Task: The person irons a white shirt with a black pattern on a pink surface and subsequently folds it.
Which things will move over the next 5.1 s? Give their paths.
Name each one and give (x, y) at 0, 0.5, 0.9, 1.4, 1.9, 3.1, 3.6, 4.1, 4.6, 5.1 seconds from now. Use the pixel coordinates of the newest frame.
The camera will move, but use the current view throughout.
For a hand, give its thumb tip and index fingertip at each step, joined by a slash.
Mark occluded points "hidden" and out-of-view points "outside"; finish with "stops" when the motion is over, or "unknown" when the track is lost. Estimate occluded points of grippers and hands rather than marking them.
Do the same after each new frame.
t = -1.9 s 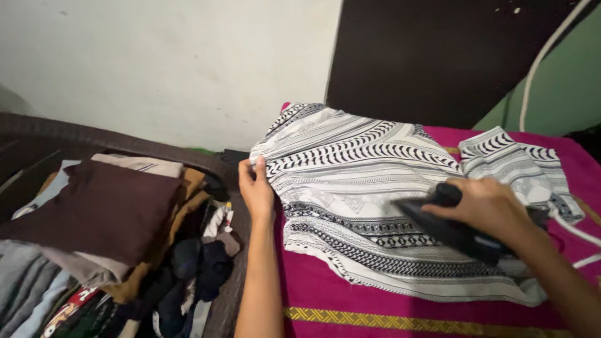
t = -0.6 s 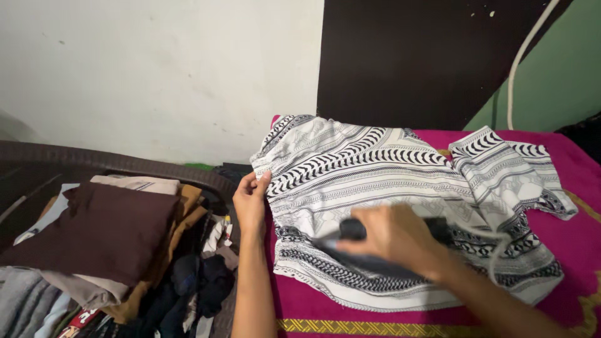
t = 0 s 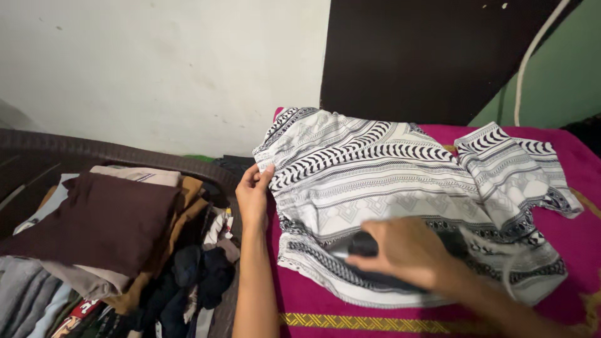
black electric iron: (394, 255) (385, 173) (478, 210) outside outside outside stops
white garment with black pattern: (399, 202) (387, 206) (379, 206) (400, 206) (398, 218) (416, 214) (394, 233) (400, 269) (406, 290) (406, 233)
left hand: (271, 168)/(266, 163) (274, 161)/(246, 165) (297, 151)/(284, 147) (329, 124)/(321, 131) (314, 114)/(316, 118) (319, 175)/(316, 179) (296, 202)/(289, 210) (326, 201)/(310, 162) (318, 234)/(311, 206) (327, 141)/(321, 113)
right hand: (348, 260)/(364, 242) (347, 156)/(377, 145) (454, 171)/(469, 164) outside outside (479, 138)/(469, 137) (449, 202)/(455, 200) (471, 219)/(465, 207) (493, 253)/(487, 262) (503, 121)/(518, 99)

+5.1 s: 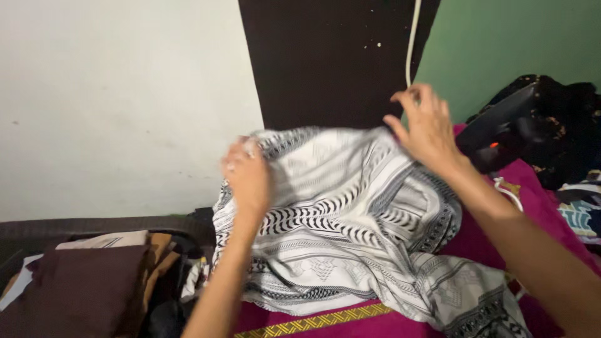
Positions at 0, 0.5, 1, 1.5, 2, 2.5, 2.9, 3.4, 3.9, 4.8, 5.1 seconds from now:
black electric iron: (501, 130) (501, 130) (501, 130) (501, 130) (501, 130) (501, 130) (501, 130) (501, 130) (501, 130) (509, 133) (436, 156)
white garment with black pattern: (343, 225) (350, 238) (354, 248) (355, 243) (347, 232) (337, 230) (348, 236) (344, 226) (337, 214) (336, 231) (336, 231)
left hand: (264, 161)/(252, 138) (354, 253)/(338, 247) (268, 262)/(260, 271) (279, 181)/(282, 169) (313, 227)/(311, 207) (284, 261)/(295, 236) (282, 208)/(282, 196) (270, 145)/(270, 143) (320, 172)/(308, 154) (295, 192)/(278, 176) (288, 196)/(275, 180)
right hand: (390, 117)/(398, 99) (424, 215)/(427, 208) (443, 213)/(439, 198) (406, 188)/(400, 175) (403, 217)/(403, 175) (458, 194)/(443, 185) (439, 178)/(428, 173) (400, 156)/(403, 146) (413, 145)/(405, 125) (508, 140)/(529, 132) (415, 139)/(436, 128)

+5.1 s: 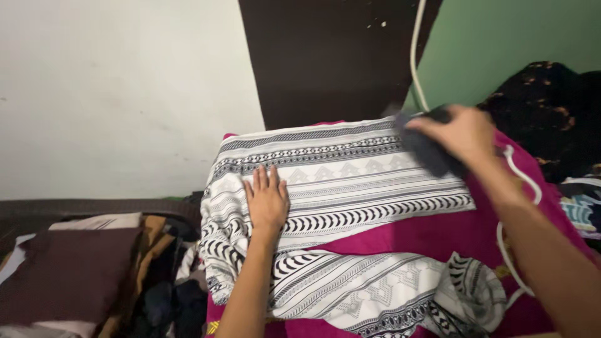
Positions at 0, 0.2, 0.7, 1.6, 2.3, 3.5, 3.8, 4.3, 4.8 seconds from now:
black electric iron: (434, 143) (367, 211) (437, 197) (342, 234) (451, 197) (353, 164) (333, 128) (279, 144) (282, 211)
white garment with black pattern: (329, 216) (329, 216) (320, 218) (313, 219) (308, 201) stops
left hand: (283, 182)/(271, 165) (276, 183)/(267, 167) (339, 282)/(328, 282) (203, 207)/(201, 230) (295, 171)/(284, 155) (265, 163)/(257, 146) (243, 174)/(235, 157) (204, 166)/(202, 154) (173, 168)/(173, 155)
right hand: (414, 126)/(436, 115) (330, 206)/(353, 187) (403, 187)/(423, 173) (303, 235)/(329, 219) (414, 180)/(436, 169) (319, 153)/(340, 151) (300, 113)/(319, 110) (244, 132)/(263, 125) (247, 220)/(269, 207)

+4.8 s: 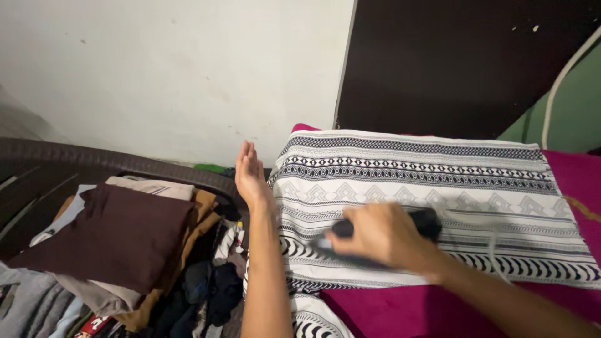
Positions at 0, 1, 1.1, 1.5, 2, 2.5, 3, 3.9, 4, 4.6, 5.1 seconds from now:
black electric iron: (373, 240) (467, 211) (514, 206) (555, 256) outside outside outside outside outside outside (536, 207)
white garment with black pattern: (413, 225) (413, 225) (413, 225) (413, 225) (418, 224) (452, 243) (442, 268) (458, 267) (455, 278) (476, 290) (456, 278)
left hand: (245, 159)/(246, 142) (334, 173)/(325, 156) (354, 179)/(336, 157) (379, 179)/(359, 152) (376, 148)/(368, 135) (430, 136)/(425, 133) (429, 214)/(415, 178) (312, 182)/(317, 156) (314, 168)/(309, 154) (337, 158)/(306, 134) (312, 152)/(304, 141)
right hand: (329, 242)/(354, 230) (430, 182)/(465, 184) (481, 170)/(513, 179) (522, 219)/(564, 226) outside outside (447, 197)/(442, 184) outside outside outside (496, 187)/(522, 165)

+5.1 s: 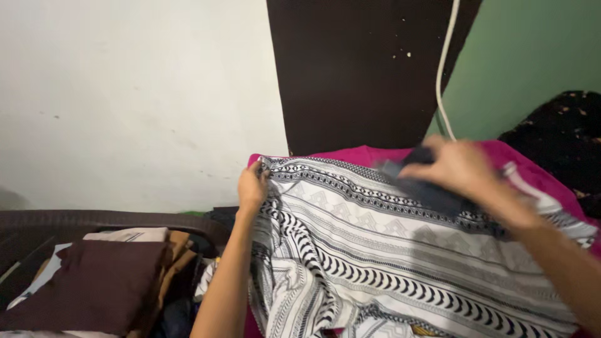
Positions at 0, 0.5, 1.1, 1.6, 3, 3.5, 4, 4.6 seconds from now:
black electric iron: (432, 185) (371, 189) (410, 196) (363, 187) (307, 212) (386, 256) (384, 253) (522, 151)
white garment with black pattern: (390, 258) (365, 242) (358, 241) (361, 245) (368, 253) (373, 270) (370, 272) (375, 239)
left hand: (266, 171)/(259, 163) (275, 201)/(262, 162) (272, 185)/(248, 155) (277, 200)/(240, 192) (238, 202)/(242, 194) (275, 219)/(248, 199) (269, 215)/(249, 200) (297, 172)/(284, 152)
right hand: (405, 175)/(426, 155) (338, 186)/(355, 158) (380, 184)/(407, 173) (336, 175)/(355, 158) (275, 205)/(294, 187) (357, 253)/(382, 220) (370, 265)/(393, 231) (537, 105)/(526, 120)

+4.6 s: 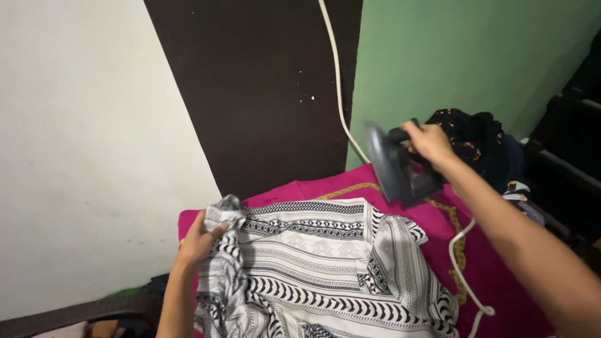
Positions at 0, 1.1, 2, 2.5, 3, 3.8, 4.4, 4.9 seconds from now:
white garment with black pattern: (315, 272) (328, 307) (322, 308) (331, 304) (271, 249) (277, 273) (288, 272) (301, 271)
left hand: (226, 228)/(210, 211) (277, 222)/(268, 198) (202, 256)/(213, 264) (174, 253)/(185, 249) (106, 229)/(118, 220) (124, 296)/(115, 306) (286, 326)/(290, 305) outside/(324, 313)
right hand: (402, 127)/(401, 139) (285, 223)/(288, 172) (215, 255)/(219, 228) (260, 324)/(263, 253) (296, 162)/(297, 148) (289, 207)/(302, 187) (423, 231)/(414, 214) (467, 245)/(452, 222)

